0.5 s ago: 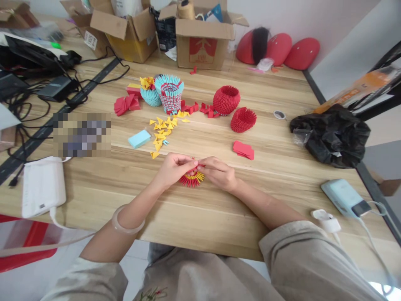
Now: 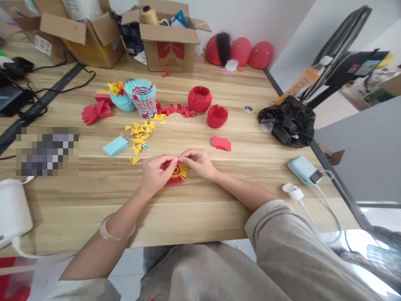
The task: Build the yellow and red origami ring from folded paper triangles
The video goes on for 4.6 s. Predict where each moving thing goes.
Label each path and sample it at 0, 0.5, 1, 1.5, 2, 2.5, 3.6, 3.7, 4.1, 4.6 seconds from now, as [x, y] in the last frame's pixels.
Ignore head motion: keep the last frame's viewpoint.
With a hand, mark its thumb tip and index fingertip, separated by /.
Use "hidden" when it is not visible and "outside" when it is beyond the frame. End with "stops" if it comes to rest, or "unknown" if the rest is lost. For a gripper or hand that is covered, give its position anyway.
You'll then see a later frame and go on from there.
left hand: [175, 161]/[177, 162] [177, 166]/[179, 169] [178, 159]/[175, 157] [175, 158]/[175, 153] [179, 160]/[178, 154] [182, 163]/[182, 157] [182, 166]/[172, 162] [183, 164]/[174, 160] [180, 160]/[172, 159] [183, 164]/[181, 163]
right hand: [178, 160]/[178, 161] [178, 162]/[178, 165] [186, 167]/[177, 163] [183, 167]/[176, 162] [180, 163]/[180, 162] [183, 159]/[185, 160] [183, 165]/[183, 166] [183, 165]/[184, 167] [185, 158]/[181, 152] [181, 160]/[182, 160]

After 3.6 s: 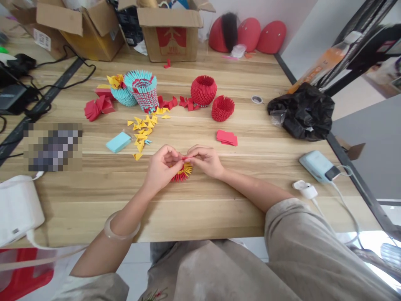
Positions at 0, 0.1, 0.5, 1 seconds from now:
left hand: [186, 162]/[175, 158] [186, 160]/[178, 156] [184, 156]/[175, 155] [186, 161]/[184, 159]
right hand: [187, 161]/[187, 162] [187, 161]/[187, 163] [189, 154]/[185, 147] [185, 156]/[185, 156]

